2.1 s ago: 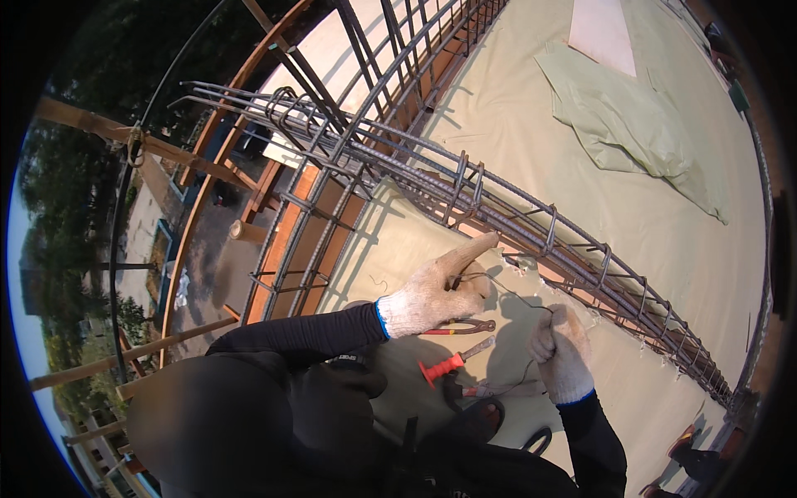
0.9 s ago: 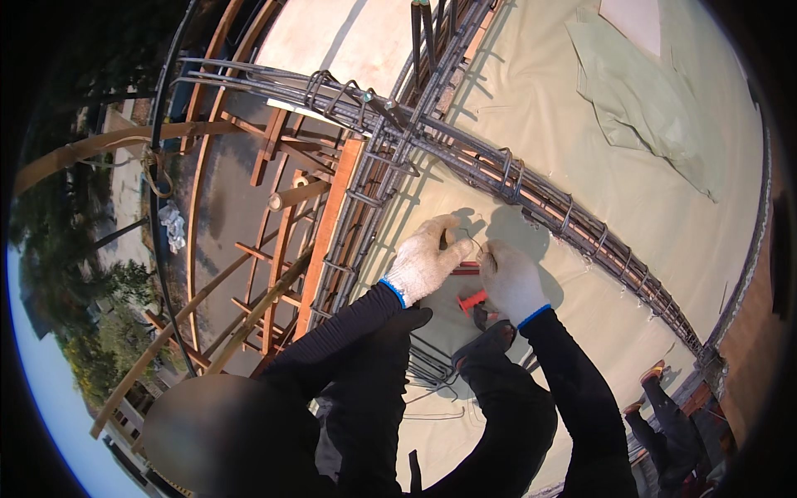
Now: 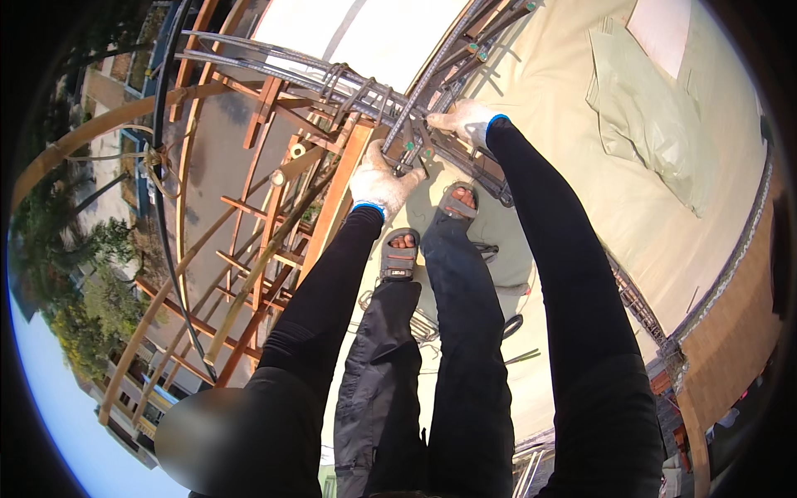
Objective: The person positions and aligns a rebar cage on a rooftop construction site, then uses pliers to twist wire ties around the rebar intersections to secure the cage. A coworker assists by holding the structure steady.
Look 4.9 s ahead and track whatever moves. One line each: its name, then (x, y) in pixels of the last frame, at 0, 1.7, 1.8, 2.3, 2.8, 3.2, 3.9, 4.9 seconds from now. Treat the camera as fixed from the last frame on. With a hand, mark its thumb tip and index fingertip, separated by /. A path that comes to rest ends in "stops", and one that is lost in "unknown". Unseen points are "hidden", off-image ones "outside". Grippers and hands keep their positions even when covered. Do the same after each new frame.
thin piece of tie wire: hidden (426, 151) (427, 150) (429, 160) (438, 159) (431, 146) (423, 127) (416, 121)
left hand: (419, 174)/(376, 144) (413, 124)/(408, 112) (412, 124)/(403, 119) (425, 129)/(409, 110) (442, 132)/(411, 112) (423, 110)/(414, 98) (418, 110)/(412, 103) (406, 122)/(402, 115)
right hand: (423, 122)/(448, 134) (427, 126)/(443, 126) (434, 119)/(450, 123) (430, 194)/(431, 194) (443, 166)/(438, 177) (439, 175)/(439, 177) (434, 127)/(429, 139) (437, 122)/(424, 130)

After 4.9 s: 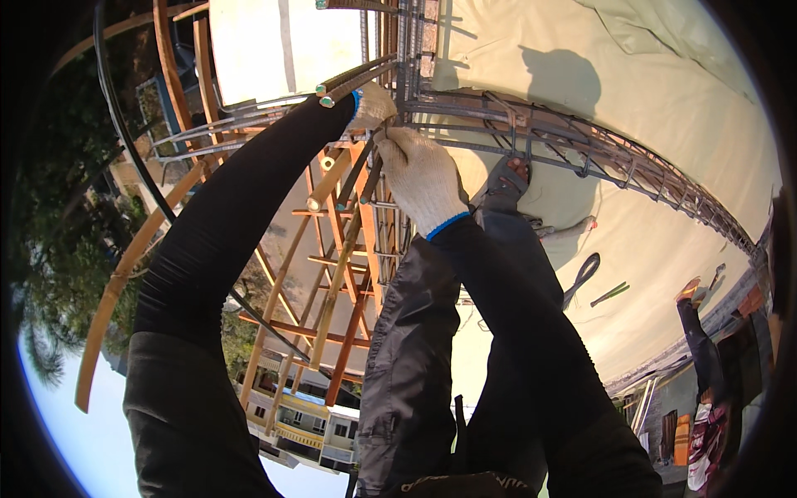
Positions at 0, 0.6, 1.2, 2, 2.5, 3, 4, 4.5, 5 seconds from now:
thin piece of tie wire: (385, 127) (391, 122) (392, 112) (415, 147) (393, 124) (408, 113) (395, 118) (374, 112) (378, 127)
left hand: (385, 123)/(381, 117) (390, 121)/(382, 130) (373, 114)/(368, 109) (396, 134)/(388, 131) (387, 128)/(378, 131) (391, 139)/(380, 137) (406, 129)/(392, 131) (363, 113)/(370, 108) (354, 148)/(349, 148)
right hand: (389, 136)/(388, 142) (398, 120)/(396, 125) (396, 120)/(399, 125) (401, 109)/(403, 107) (412, 121)/(397, 126) (430, 96)/(422, 100) (402, 125)/(387, 119) (387, 120)/(381, 134) (400, 119)/(406, 125)

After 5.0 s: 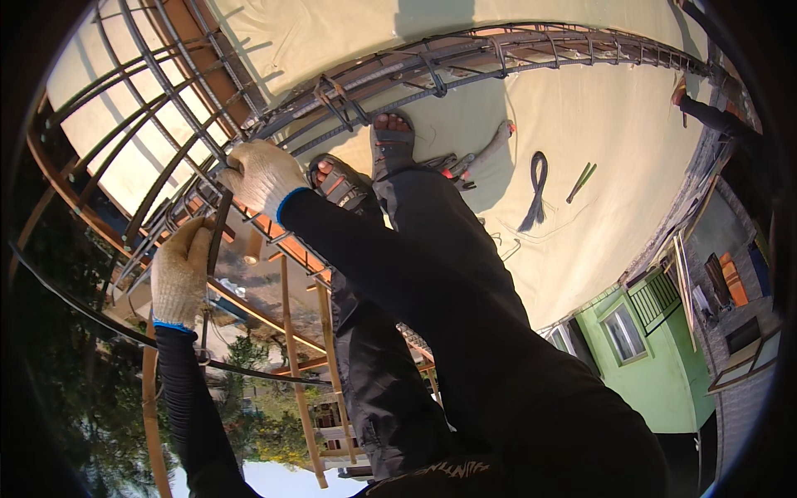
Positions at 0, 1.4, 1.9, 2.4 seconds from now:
green-handled pincer pliers: (580, 183) (585, 172) (589, 203) (579, 251)
left hand: (201, 230)/(206, 227) (510, 288)/(501, 278) (530, 294)/(521, 281) (452, 258)/(418, 244)
right hand: (237, 169)/(248, 168) (573, 165)/(576, 161) (565, 192)/(565, 186) (550, 326)/(566, 317)

